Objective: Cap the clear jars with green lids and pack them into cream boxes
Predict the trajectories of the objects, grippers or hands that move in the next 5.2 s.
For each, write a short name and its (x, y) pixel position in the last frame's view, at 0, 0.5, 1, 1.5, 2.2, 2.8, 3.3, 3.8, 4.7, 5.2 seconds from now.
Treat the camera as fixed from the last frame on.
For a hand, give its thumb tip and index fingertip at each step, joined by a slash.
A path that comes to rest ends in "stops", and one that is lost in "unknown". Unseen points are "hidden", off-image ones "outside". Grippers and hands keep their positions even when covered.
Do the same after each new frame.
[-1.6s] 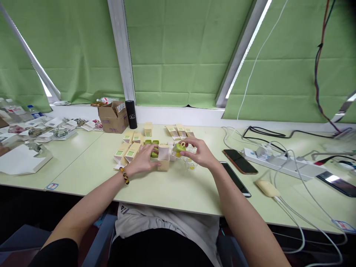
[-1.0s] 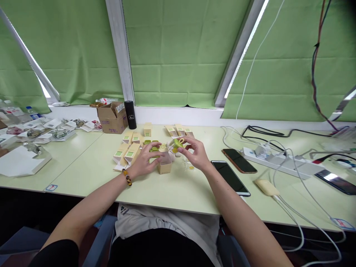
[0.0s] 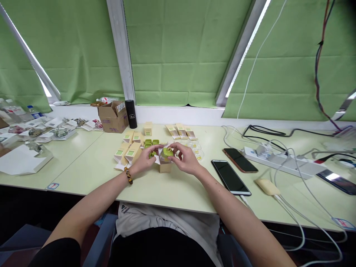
clear jar with green lid: (166, 154) (164, 159) (165, 160) (166, 161) (165, 161) (165, 161) hidden hidden hidden hidden
left hand: (154, 159)/(164, 147) (155, 158)/(163, 146) (155, 158)/(164, 146) (156, 159)/(165, 146) (157, 155)/(165, 146) (161, 156)/(159, 147) (160, 156)/(161, 152) (160, 157)/(162, 155) (161, 163)/(161, 161) (160, 164)/(161, 163)
right hand: (169, 157)/(168, 150) (168, 156)/(166, 158) (166, 156)/(165, 158) (165, 159)/(163, 160) (172, 153)/(172, 147) (168, 155)/(171, 148) (168, 157)/(167, 151) (169, 159)/(168, 158) (169, 163)/(170, 163) (170, 164)/(170, 166)

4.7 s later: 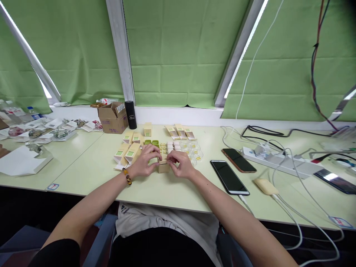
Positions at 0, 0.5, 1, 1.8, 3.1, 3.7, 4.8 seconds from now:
cream cardboard box: (164, 166) (164, 166) (164, 163) (162, 164) (164, 164) (160, 132) (156, 130)
left hand: (160, 163)/(161, 162) (160, 164)/(161, 164) (153, 157)/(160, 156) (150, 156)/(155, 157) (164, 168)/(170, 156) (159, 132)/(163, 125) (164, 141)/(163, 135)
right hand: (169, 164)/(169, 163) (169, 164)/(169, 166) (171, 163)/(170, 158) (175, 163)/(169, 156) (176, 150)/(175, 147) (177, 149)/(175, 145) (174, 150)/(173, 146)

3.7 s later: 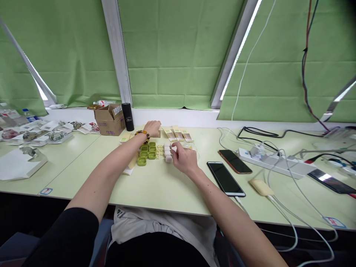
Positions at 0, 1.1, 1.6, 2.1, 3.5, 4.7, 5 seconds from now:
green square lid: hidden hidden hidden hidden (145, 162) (166, 150) (164, 152)
left hand: (156, 134)/(160, 127) (161, 143)/(160, 137) (164, 137)/(162, 133) unknown
right hand: (173, 151)/(172, 147) (171, 152)/(169, 148) (170, 153)/(168, 149) (169, 154)/(168, 150) (160, 172)/(159, 173) (165, 155)/(167, 146) (164, 155)/(163, 145)

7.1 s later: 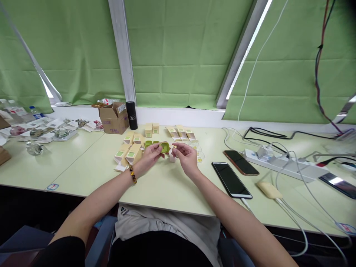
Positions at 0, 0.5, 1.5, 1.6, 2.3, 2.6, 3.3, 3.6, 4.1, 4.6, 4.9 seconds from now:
green square lid: (165, 148) (167, 150) (167, 153) (167, 152) (166, 149) (168, 150) (168, 152) (168, 152) (168, 151) (172, 148) (168, 150)
small yellow ring handle: (174, 147) (171, 150) (170, 153) (170, 153) hidden hidden (164, 150) (164, 149) (164, 149) hidden hidden
left hand: (165, 147)/(168, 147) (166, 150)/(170, 148) (167, 156)/(170, 151) (167, 157)/(170, 152) (169, 154)/(163, 144) (169, 154)/(165, 145) (164, 149)/(163, 152) (163, 148)/(162, 152) (162, 147)/(161, 150) (162, 149)/(161, 142) (167, 155)/(167, 143)
right hand: (172, 149)/(172, 145) (173, 150)/(170, 149) (171, 152)/(168, 154) (171, 152)/(168, 155) (169, 155)/(171, 144) (168, 155)/(168, 146) (168, 155)/(169, 146) (168, 155)/(169, 147) (168, 154)/(170, 145) (172, 152)/(172, 140) (170, 154)/(169, 146)

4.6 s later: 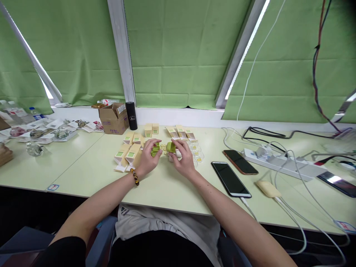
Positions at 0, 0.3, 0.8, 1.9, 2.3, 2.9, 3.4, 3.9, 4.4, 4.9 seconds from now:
green square lid: (171, 148) (168, 150) (167, 150) (167, 150) (166, 149) (164, 152) (167, 151) (158, 142) stops
pale pink plastic insert: hidden hidden hidden hidden hidden hidden hidden (172, 158) (172, 157) (174, 147)
left hand: (161, 149)/(161, 142) (167, 155)/(167, 143) (166, 154)/(167, 144) (167, 155)/(166, 144) (166, 154)/(165, 144) (159, 146)/(161, 159) (164, 156)/(168, 143) (159, 145)/(160, 141) (157, 144)/(158, 143) (158, 145)/(159, 144)
right hand: (171, 152)/(171, 140) (170, 154)/(168, 146) (170, 155)/(164, 150) (170, 156)/(166, 149) (170, 156)/(169, 146) (167, 157)/(165, 147) (168, 154)/(169, 145) (177, 151)/(174, 149) (175, 159)/(173, 156) (176, 146)/(172, 146)

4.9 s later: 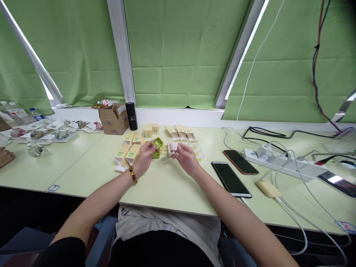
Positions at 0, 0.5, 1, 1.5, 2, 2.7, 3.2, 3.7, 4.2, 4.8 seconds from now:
green square lid: (158, 143) (161, 146) (162, 147) (164, 149) (165, 150) (163, 149) stops
pale pink plastic insert: (174, 147) (174, 146) (171, 148) (170, 149) (170, 150) (168, 149) (167, 152) (166, 152) (165, 152) (163, 152)
left hand: (158, 146)/(159, 144) (162, 148)/(163, 145) (166, 150)/(163, 142) (167, 151)/(164, 144) (168, 153)/(165, 146) (167, 152)/(165, 142) (166, 150)/(168, 150) (168, 153)/(168, 148) stops
right hand: (176, 146)/(172, 146) (175, 148)/(175, 142) (170, 150)/(173, 142) (169, 148)/(169, 145) (169, 149)/(169, 148) (167, 151)/(171, 150) (167, 154)/(166, 148) (167, 155)/(164, 148) stops

